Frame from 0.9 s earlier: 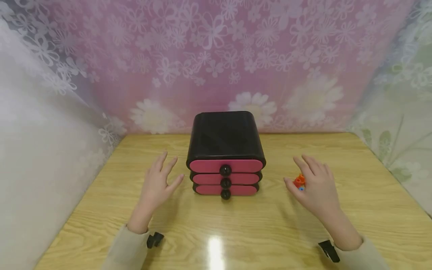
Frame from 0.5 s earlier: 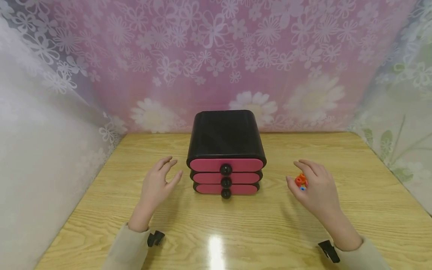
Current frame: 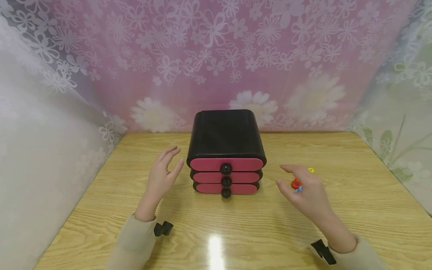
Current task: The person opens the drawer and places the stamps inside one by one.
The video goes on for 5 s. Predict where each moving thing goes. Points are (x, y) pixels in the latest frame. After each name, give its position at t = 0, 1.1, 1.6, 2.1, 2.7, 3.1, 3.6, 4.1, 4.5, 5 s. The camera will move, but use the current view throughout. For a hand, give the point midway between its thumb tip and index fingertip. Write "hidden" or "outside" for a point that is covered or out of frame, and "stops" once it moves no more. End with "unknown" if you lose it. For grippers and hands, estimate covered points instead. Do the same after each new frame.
pink drawer with black knob: (226, 164) (226, 164) (226, 164) (226, 164) (226, 163) (226, 163) (226, 168) (227, 175) (228, 178) (228, 182)
left hand: (187, 154) (199, 139) (201, 137) stops
right hand: (283, 174) (239, 177) (235, 177) (234, 173) (230, 171) (230, 172) (230, 179) (230, 189) (231, 196) (231, 201)

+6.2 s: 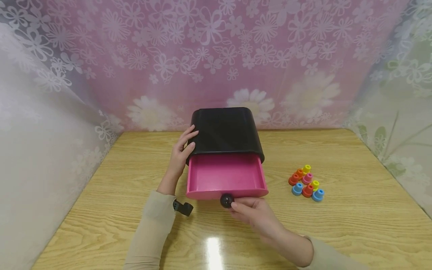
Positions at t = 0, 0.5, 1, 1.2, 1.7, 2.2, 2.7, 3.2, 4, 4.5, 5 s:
blue stamp: (318, 196) (318, 196) (318, 196) (318, 196) (318, 196) (318, 196) (318, 196) (318, 196) (321, 187) (309, 177) (296, 170)
right hand: (234, 203) (247, 207) (268, 198) (277, 195) (302, 185) (320, 185) (322, 191) (322, 194) (327, 185) (316, 174) (301, 167)

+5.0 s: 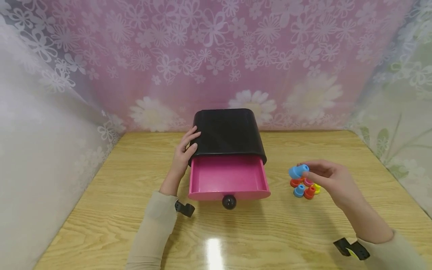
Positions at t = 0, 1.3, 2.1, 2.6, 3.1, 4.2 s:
blue stamp: (298, 172) (245, 165) (215, 172) (210, 181) stops
right hand: (304, 169) (251, 163) (219, 170) (213, 180) (211, 183) (236, 172)

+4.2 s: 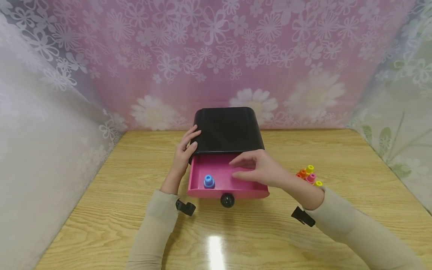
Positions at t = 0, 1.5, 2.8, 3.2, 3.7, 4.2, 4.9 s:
right hand: (236, 171) (320, 172) (321, 184) (320, 185) (321, 185) (325, 182) (321, 177)

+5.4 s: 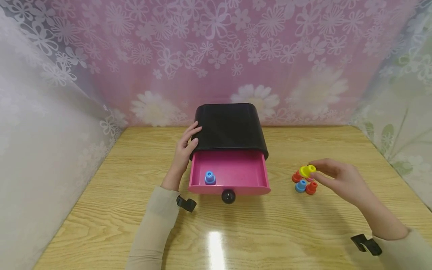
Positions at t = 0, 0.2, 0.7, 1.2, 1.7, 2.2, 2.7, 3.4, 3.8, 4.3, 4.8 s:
yellow stamp: (307, 171) (302, 169) (281, 166) (254, 165) (235, 169) (233, 175) stops
right hand: (312, 170) (307, 168) (288, 166) (261, 165) (241, 169) (238, 175) (238, 178) (237, 179) (237, 177) (242, 172) (268, 168)

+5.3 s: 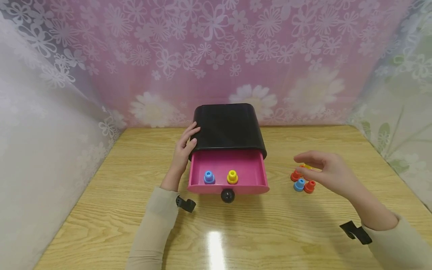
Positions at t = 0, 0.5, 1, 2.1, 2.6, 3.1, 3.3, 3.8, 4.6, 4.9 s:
red stamp: (309, 187) (309, 187) (309, 187) (311, 187) (314, 178) (303, 173) (295, 171) (273, 169) (253, 168) (251, 172)
right hand: (299, 165) (311, 171) (313, 180) (314, 185) (319, 177) (309, 172) (302, 169) (280, 167) (259, 168) (256, 171)

